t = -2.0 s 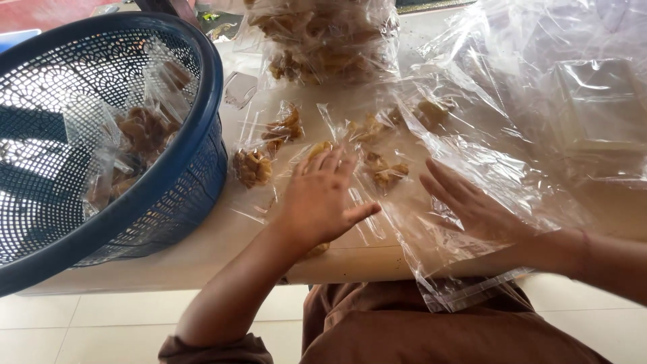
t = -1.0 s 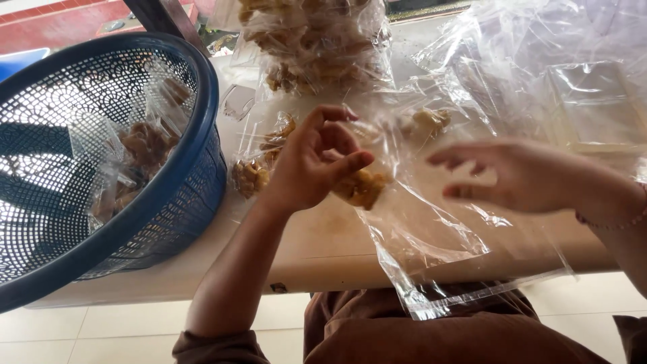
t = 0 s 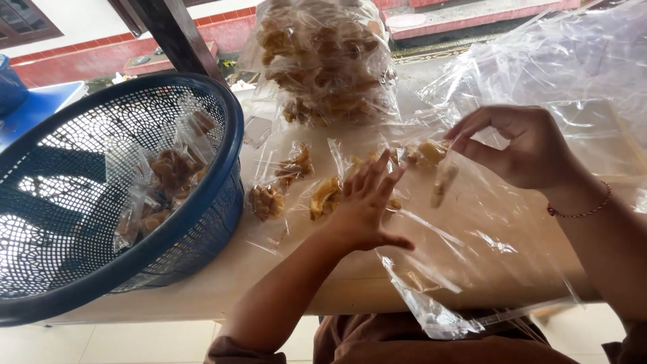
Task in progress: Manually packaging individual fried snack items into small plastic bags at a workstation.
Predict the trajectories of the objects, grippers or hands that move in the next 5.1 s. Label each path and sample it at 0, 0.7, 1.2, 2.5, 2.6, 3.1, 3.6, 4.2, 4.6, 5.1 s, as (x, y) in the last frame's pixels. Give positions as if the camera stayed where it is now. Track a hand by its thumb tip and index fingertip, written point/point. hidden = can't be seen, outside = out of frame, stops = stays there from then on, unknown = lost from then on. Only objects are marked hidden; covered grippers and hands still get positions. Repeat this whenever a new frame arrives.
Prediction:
small clear bag with a golden fried snack: (444, 177) (408, 211) (422, 249) (410, 223) (413, 226) (409, 226) (411, 227) (413, 228) stops
left hand: (413, 253)/(404, 164) (410, 179)/(413, 174) (401, 183)/(406, 180) (398, 193)/(404, 186) (396, 192)/(402, 187) (400, 201)/(402, 196) (397, 193)/(403, 187) (400, 204)/(402, 197) (399, 196)/(402, 193) (404, 209)/(406, 205)
right hand: (455, 148)/(457, 143) (446, 161)/(434, 143) (433, 185)/(424, 178) (424, 195)/(422, 186) (426, 189)/(423, 181) (431, 199)/(432, 188) (429, 188)/(424, 187) (429, 201)/(429, 196) (426, 196)/(423, 194) (429, 203)/(430, 201)

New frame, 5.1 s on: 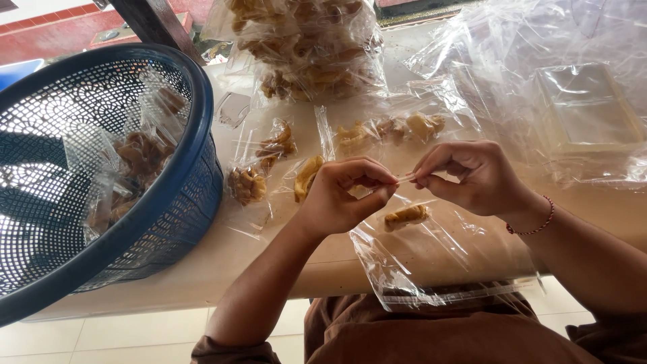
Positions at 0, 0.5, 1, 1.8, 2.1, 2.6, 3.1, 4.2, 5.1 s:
right hand: (420, 181)/(421, 180) (417, 180)/(413, 167) (413, 175)/(409, 169) (414, 171)/(412, 170) (411, 167)/(408, 174) (412, 172)/(413, 172) (409, 185)/(408, 170) (410, 170)/(412, 180) (408, 191)/(410, 181)

